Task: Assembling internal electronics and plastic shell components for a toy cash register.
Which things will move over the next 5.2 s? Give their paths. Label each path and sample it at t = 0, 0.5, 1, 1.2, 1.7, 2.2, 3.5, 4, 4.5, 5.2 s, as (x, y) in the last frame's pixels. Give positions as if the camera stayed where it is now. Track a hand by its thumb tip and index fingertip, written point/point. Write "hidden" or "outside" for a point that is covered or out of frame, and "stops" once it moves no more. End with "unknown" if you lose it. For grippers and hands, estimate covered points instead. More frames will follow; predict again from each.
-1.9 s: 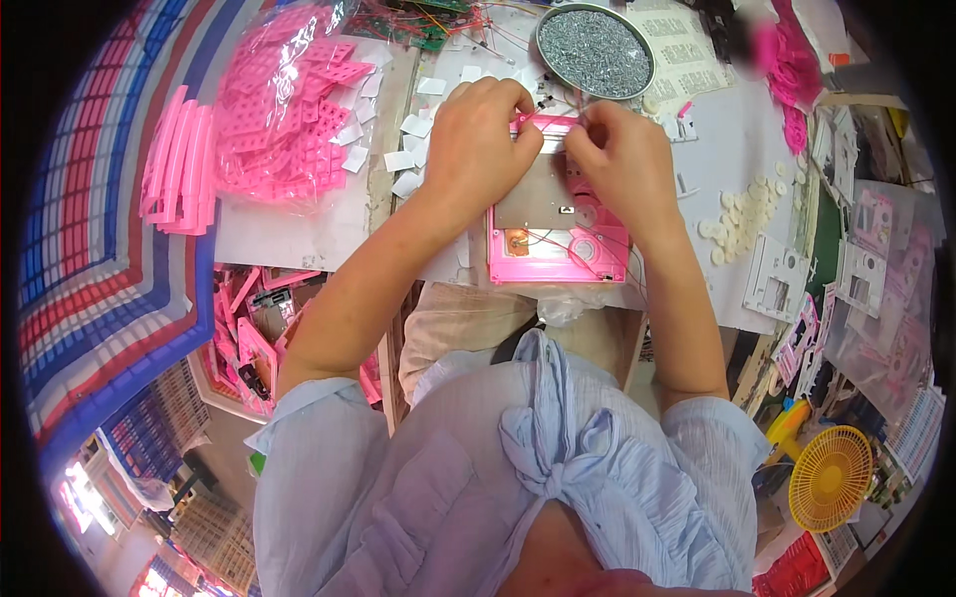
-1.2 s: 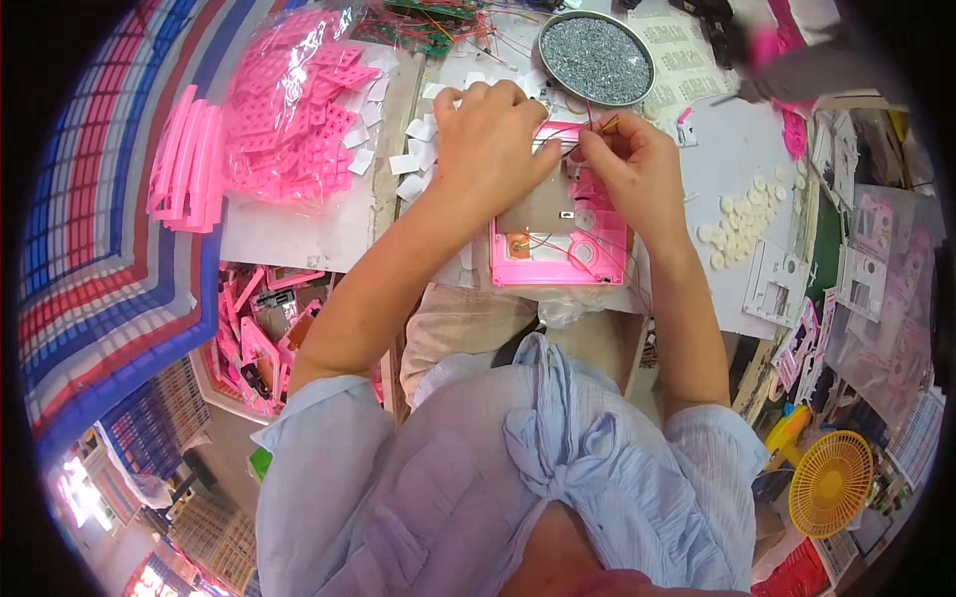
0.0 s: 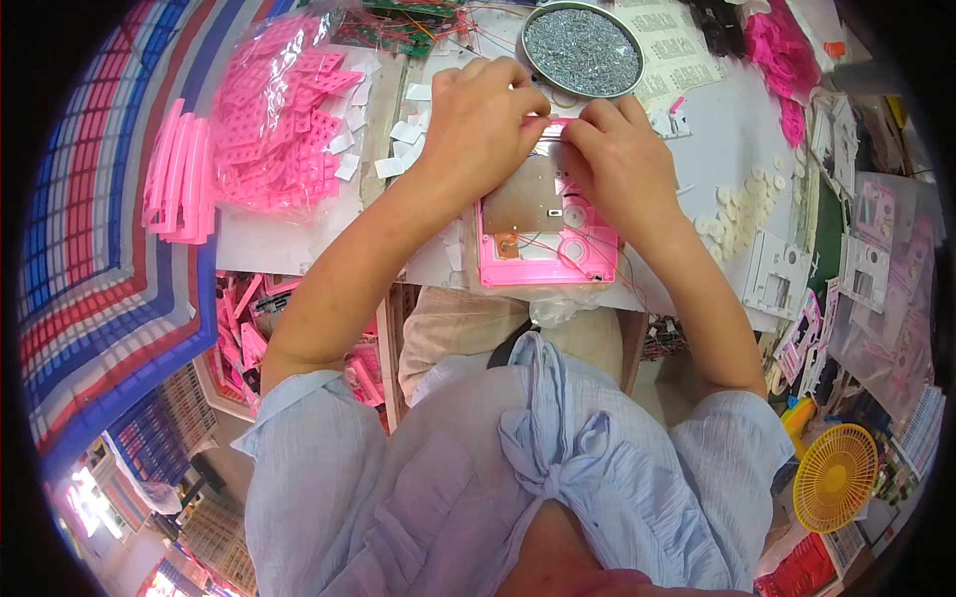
thin wires with small black switch: (554, 124) (558, 157) hidden hidden hidden hidden (564, 164) (565, 169) (564, 160) (560, 157)
left hand: (535, 119)/(534, 101) (544, 152)/(542, 145) (550, 172)/(551, 167) (549, 160)/(547, 152) (536, 152)/(536, 147) (556, 148)/(560, 140) (531, 163)/(539, 153) (539, 174)/(560, 159) (542, 166)/(557, 154) (541, 155)/(550, 145)
right hand: (568, 145)/(575, 137) (576, 207)/(577, 200) (578, 203)/(588, 198) (582, 198)/(585, 188) (586, 189)/(586, 169) (594, 186)/(587, 168) (582, 175)/(579, 166) (595, 204)/(572, 182) (594, 201)/(576, 182) (579, 194)/(568, 173)

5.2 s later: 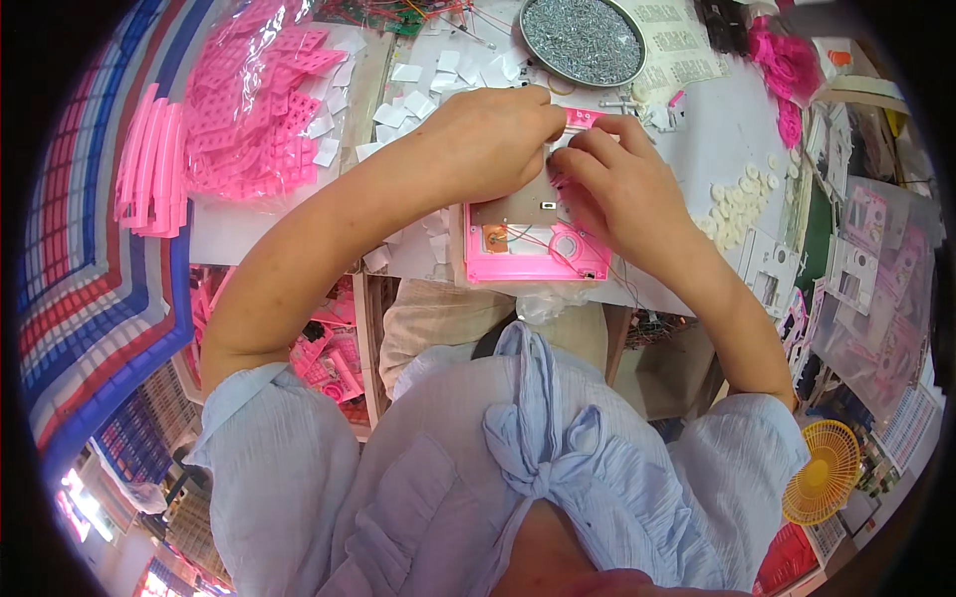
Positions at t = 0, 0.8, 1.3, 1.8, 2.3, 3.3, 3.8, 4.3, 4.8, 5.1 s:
black plastic mechanism: hidden hidden hidden hidden hidden outside outside (548, 193) (554, 185) (533, 176)
thin wires with small black switch: (556, 146) (559, 143) (558, 142) (556, 140) (536, 109) (538, 157) (521, 146) (509, 135) (514, 143) (523, 142)
left hand: (536, 144)/(545, 133) (532, 146)/(546, 132) (532, 147)/(547, 133) (535, 141)/(545, 126) (525, 116)/(517, 102) (519, 161)/(523, 157) (508, 157)/(502, 152) (493, 147)/(490, 139) (503, 155)/(499, 147) (506, 153)/(503, 141)
right hand: (574, 186)/(564, 164) (566, 171)/(573, 157) (564, 169)/(573, 156) (574, 194)/(566, 180) (570, 136)/(573, 108) (599, 94)/(566, 47) outside (556, 176)/(545, 134) (561, 207)/(553, 126) (561, 190)/(561, 136)

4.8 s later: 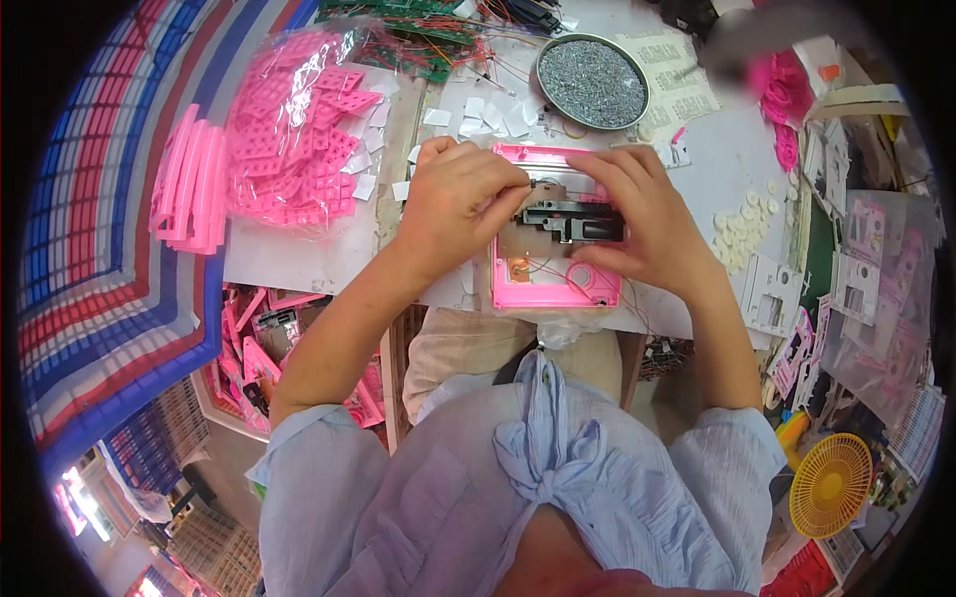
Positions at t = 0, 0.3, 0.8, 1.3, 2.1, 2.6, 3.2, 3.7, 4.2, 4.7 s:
black plastic mechanism: (571, 221) (553, 213) (559, 204) (542, 209) (557, 199) (572, 192) stops
gray electric screwdriver: (784, 33) (784, 33) (784, 33) hidden hidden (732, 34) (815, 252) (805, 231) (843, 271) (837, 271)
left hand: (526, 194)/(522, 187) (528, 193)/(525, 182) (529, 193)/(529, 180) (531, 193)/(526, 184) (544, 170)/(532, 159) (589, 81)/(575, 80) (578, 237)/(581, 222) (603, 195)/(606, 175) (618, 174)/(616, 199) (604, 211)/(611, 230)
right hand: (577, 241)/(569, 168) (577, 226)/(577, 177) (575, 224)/(571, 178) (571, 224)/(558, 199) (602, 217)/(601, 147) outside (781, 262)/(789, 150) (723, 209)/(731, 136) (855, 302)/(883, 219) (847, 304)/(865, 218)

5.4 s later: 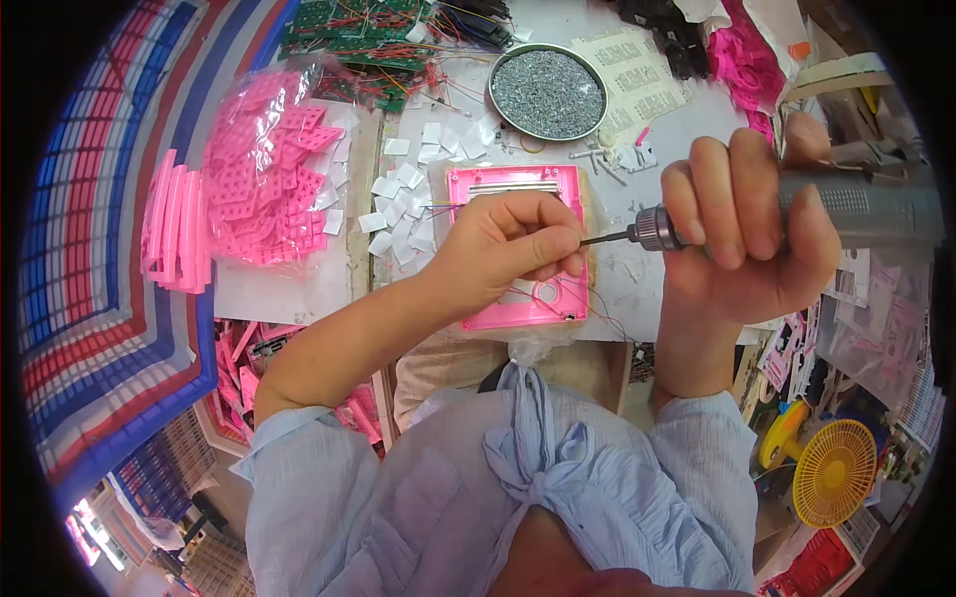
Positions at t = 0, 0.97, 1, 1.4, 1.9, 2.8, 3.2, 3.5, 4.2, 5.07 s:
black plastic mechanism: hidden (519, 219) (517, 220) (494, 249) (485, 250) (487, 254) (485, 223) (502, 191) (508, 185) (515, 184)
gray electric screwdriver: (814, 212) (767, 198) (766, 200) (717, 247) (712, 260) (710, 208) (742, 64) (742, 64) (742, 64) (712, 52)
left hand: (566, 232)/(574, 239) (496, 240)/(496, 202) (494, 246)/(494, 206) (496, 280)/(486, 234) (501, 285)/(489, 239) (501, 283)/(493, 243) (499, 263)/(466, 201) (494, 256)/(464, 192) (502, 180)/(489, 161) (557, 78)/(538, 71)
right hand: (821, 215)/(811, 120) (644, 185)/(651, 104) (637, 191)/(645, 107) (529, 237)/(543, 165) (509, 254)/(526, 189) (535, 264)/(507, 143) (554, 245)/(531, 200) (544, 176)/(551, 175) (546, 197)/(528, 165) (668, 62)/(595, 15)

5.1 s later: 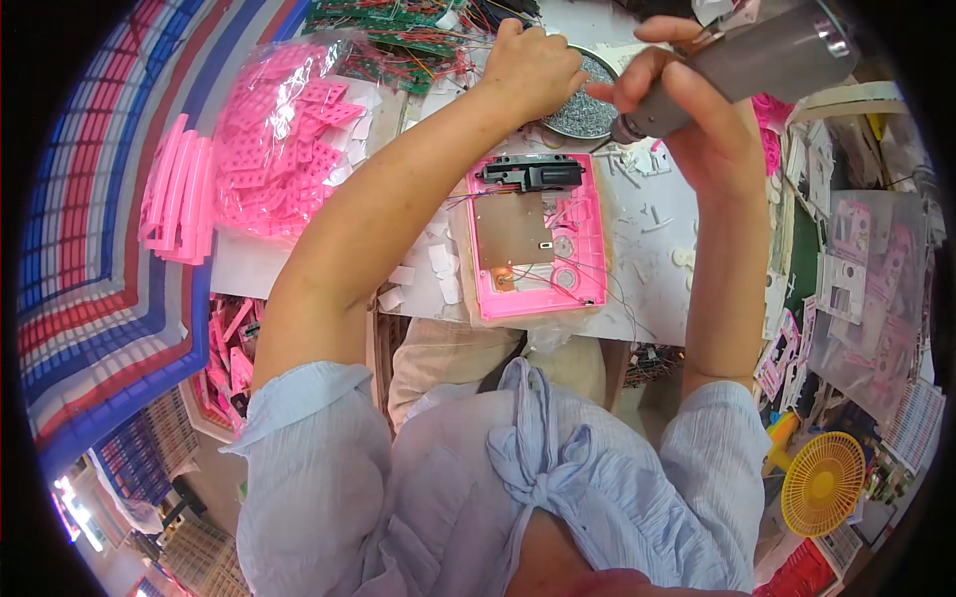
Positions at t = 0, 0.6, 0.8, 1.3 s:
gray electric screwdriver: (739, 69) (794, 208) (781, 202) (779, 194)
left hand: (579, 80)/(561, 72) (559, 224)/(562, 212) (566, 221)/(561, 212) (564, 207)/(558, 201)
right hand: (702, 72)/(637, 22) (713, 193)/(718, 128) (684, 187)/(693, 126) (693, 180)/(689, 116)

